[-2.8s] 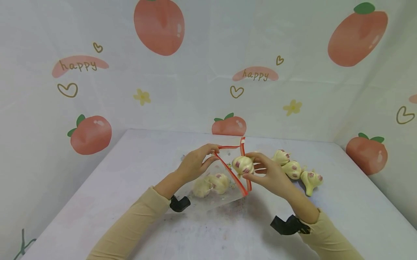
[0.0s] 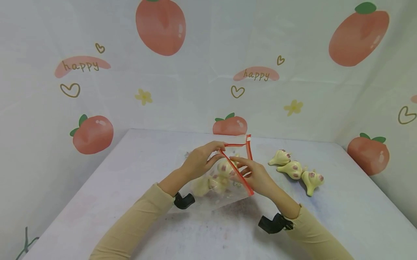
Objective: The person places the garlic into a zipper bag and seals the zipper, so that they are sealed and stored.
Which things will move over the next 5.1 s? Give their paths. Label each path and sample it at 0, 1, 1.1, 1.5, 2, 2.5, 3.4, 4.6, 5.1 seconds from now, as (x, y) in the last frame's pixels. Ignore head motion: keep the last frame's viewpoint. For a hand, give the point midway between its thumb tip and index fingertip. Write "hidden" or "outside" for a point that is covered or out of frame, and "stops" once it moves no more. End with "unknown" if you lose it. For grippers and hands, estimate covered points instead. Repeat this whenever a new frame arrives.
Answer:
garlic bulb: (226, 168) (222, 174) (222, 175) (222, 176) (221, 180) (222, 183) stops
right hand: (229, 170) (228, 172) (230, 172) (238, 168) (248, 166) (255, 166) (275, 162) (312, 169) (311, 172)

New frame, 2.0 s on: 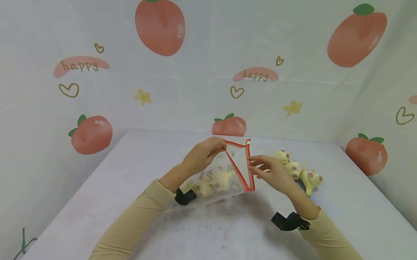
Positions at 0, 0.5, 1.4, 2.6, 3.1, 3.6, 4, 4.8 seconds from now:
garlic bulb: (311, 180) (311, 180) (311, 180) (311, 180) (311, 180) (311, 180) (311, 179) (313, 171)
right hand: (247, 166) (254, 166) (274, 162) (311, 170) (310, 172) (309, 173) (309, 173) (312, 164)

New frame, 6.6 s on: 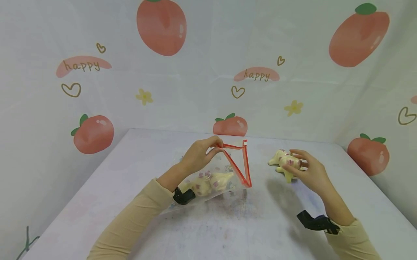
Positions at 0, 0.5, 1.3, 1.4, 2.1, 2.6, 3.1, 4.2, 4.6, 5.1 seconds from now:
garlic bulb: (290, 164) (283, 163) (271, 161) (270, 161) (258, 163) (250, 165) (247, 166) (238, 168) (231, 170) (228, 172)
right hand: (286, 158) (280, 158) (268, 159) (267, 159) (254, 160) (246, 162) (243, 163) (235, 166) (233, 167) (233, 170)

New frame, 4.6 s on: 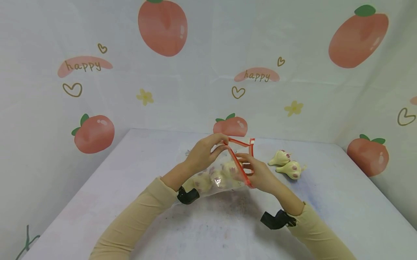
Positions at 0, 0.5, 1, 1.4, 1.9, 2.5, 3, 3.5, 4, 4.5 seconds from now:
garlic bulb: (219, 178) (214, 179) (213, 180) (211, 180) (210, 180) (207, 182) stops
garlic bulb: (231, 170) (228, 172) (228, 174) (227, 174) (225, 174) (223, 174) stops
right hand: (233, 167) (233, 170) (244, 166) (255, 163) (267, 160) (283, 158) (292, 158) (296, 161) (296, 164) (294, 167)

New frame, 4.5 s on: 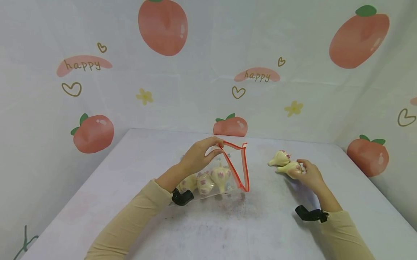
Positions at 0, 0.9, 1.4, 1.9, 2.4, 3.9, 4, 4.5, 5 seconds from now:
garlic bulb: (293, 170) (295, 170) (298, 164) (295, 160) (290, 159) (275, 158) (273, 158) (267, 159) (258, 161)
right hand: (294, 167) (295, 168) (298, 163) (293, 158) (289, 156) (274, 158) (272, 158) (264, 159) (257, 162)

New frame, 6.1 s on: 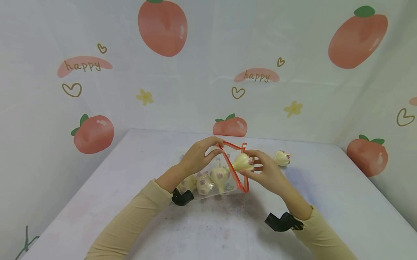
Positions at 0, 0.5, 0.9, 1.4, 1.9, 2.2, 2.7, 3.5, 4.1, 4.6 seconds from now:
garlic bulb: (220, 176) (220, 176) (220, 176) (217, 179) (214, 180) stops
garlic bulb: (242, 162) (238, 163) (234, 162) (226, 162) (223, 162) stops
right hand: (240, 164) (236, 163) (233, 162) (227, 162) (224, 163) (222, 165) (222, 165) (232, 163) (251, 160) (267, 156)

